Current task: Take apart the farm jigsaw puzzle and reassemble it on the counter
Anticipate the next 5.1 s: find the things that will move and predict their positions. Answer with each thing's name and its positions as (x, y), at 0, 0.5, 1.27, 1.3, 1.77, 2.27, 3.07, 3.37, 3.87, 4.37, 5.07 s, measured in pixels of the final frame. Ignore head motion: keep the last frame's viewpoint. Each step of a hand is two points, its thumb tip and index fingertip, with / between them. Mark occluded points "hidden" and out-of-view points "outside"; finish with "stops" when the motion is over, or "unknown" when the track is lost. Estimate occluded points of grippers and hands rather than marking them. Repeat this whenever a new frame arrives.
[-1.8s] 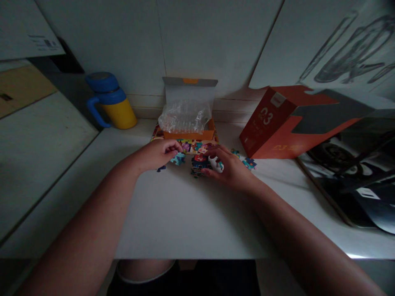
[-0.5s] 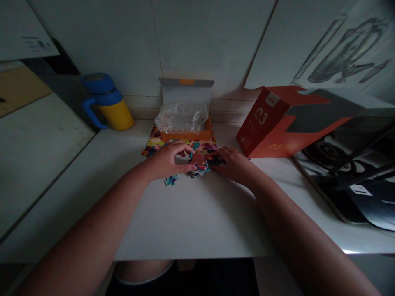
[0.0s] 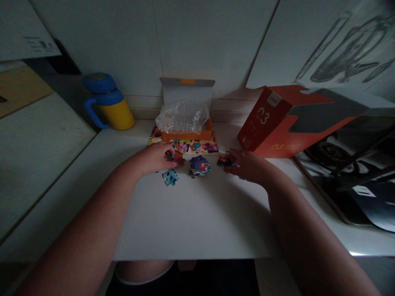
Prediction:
purple puzzle piece with red spot: (199, 163) (199, 163) (208, 154) (208, 153) (226, 144) stops
blue patterned puzzle piece: hidden hidden (200, 164) (200, 164) (178, 144) (135, 135) (141, 140) stops
left hand: (178, 164)/(174, 158) (191, 173)/(189, 155) (199, 171)/(197, 157) (199, 171)/(198, 156) (184, 150)/(179, 141) (142, 139)/(129, 137) (191, 167)/(190, 150) (198, 176)/(199, 157) (197, 172)/(199, 159) (198, 169)/(196, 156) (202, 167)/(201, 149)
right hand: (226, 167)/(229, 164) (211, 162)/(209, 153) (212, 162)/(214, 152) (214, 161)/(216, 151) (226, 148)/(236, 142) (225, 145)/(235, 143) (225, 146)/(234, 143) (225, 146)/(234, 144) (225, 146)/(234, 142) (224, 148)/(233, 143) (211, 157)/(213, 164)

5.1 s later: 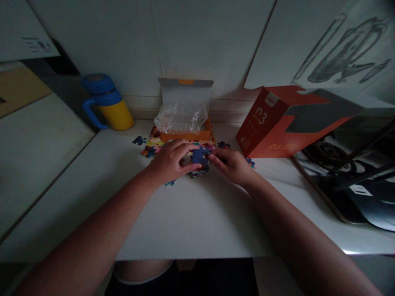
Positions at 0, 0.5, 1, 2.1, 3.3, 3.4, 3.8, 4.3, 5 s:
clear plastic bag: (181, 118) (181, 118) (158, 125) (194, 119) (200, 118) stops
dark blue puzzle piece: (199, 155) (191, 146) (137, 129) (188, 131) (132, 134) (127, 154) (120, 170) (119, 172) (119, 175)
dark green patterned puzzle piece: hidden (213, 144) (225, 156) (223, 147) (225, 144) (225, 142) (228, 147) (231, 155) (231, 155)
teal and pink puzzle piece: hidden hidden hidden hidden hidden hidden hidden (164, 154) (126, 152)
left hand: (200, 167)/(200, 149) (191, 155)/(189, 141) (143, 134)/(132, 128) (188, 140)/(185, 129) (137, 142)/(129, 138) (130, 159)/(123, 154) (131, 169)/(128, 161) (166, 158)/(164, 153) (120, 150)/(116, 146)
right hand: (209, 158)/(211, 164) (223, 144)/(222, 153) (229, 152)/(231, 161) (228, 153)/(233, 159) (235, 144)/(236, 151) (236, 142)/(236, 149) (217, 154)/(215, 160) (204, 171)/(200, 171) (197, 175)/(196, 162)

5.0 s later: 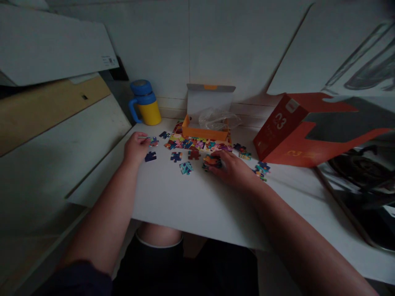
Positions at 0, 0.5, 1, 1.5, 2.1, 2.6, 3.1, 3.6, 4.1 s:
orange and teal puzzle piece: (212, 160) (211, 155) (202, 161) (202, 161) (205, 157) (205, 158) (202, 161) (200, 163) (200, 164)
red and teal puzzle piece: hidden hidden hidden hidden (193, 173) (168, 160) hidden hidden hidden
left hand: (149, 140)/(146, 137) (169, 139)/(167, 138) (195, 159)/(194, 163) (197, 169)/(198, 166) (189, 170)/(192, 166) (167, 158)/(167, 157) (179, 154)/(178, 156) (194, 161)/(193, 172) (192, 161)/(193, 171)
right hand: (210, 169)/(211, 157) (212, 164)/(212, 152) (205, 173)/(203, 161) (205, 172)/(204, 159) (207, 168)/(209, 156) (209, 168)/(209, 154) (207, 172)/(204, 157) (204, 175)/(201, 158) (203, 177)/(205, 158)

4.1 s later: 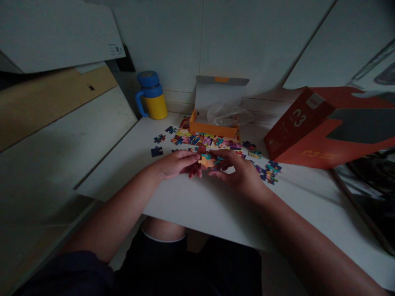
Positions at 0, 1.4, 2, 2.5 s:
dark red puzzle piece: (196, 168) (160, 144) (164, 143) hidden
left hand: (201, 157)/(201, 167) (156, 143)/(157, 149) (168, 142)/(168, 141) (179, 145)/(181, 139)

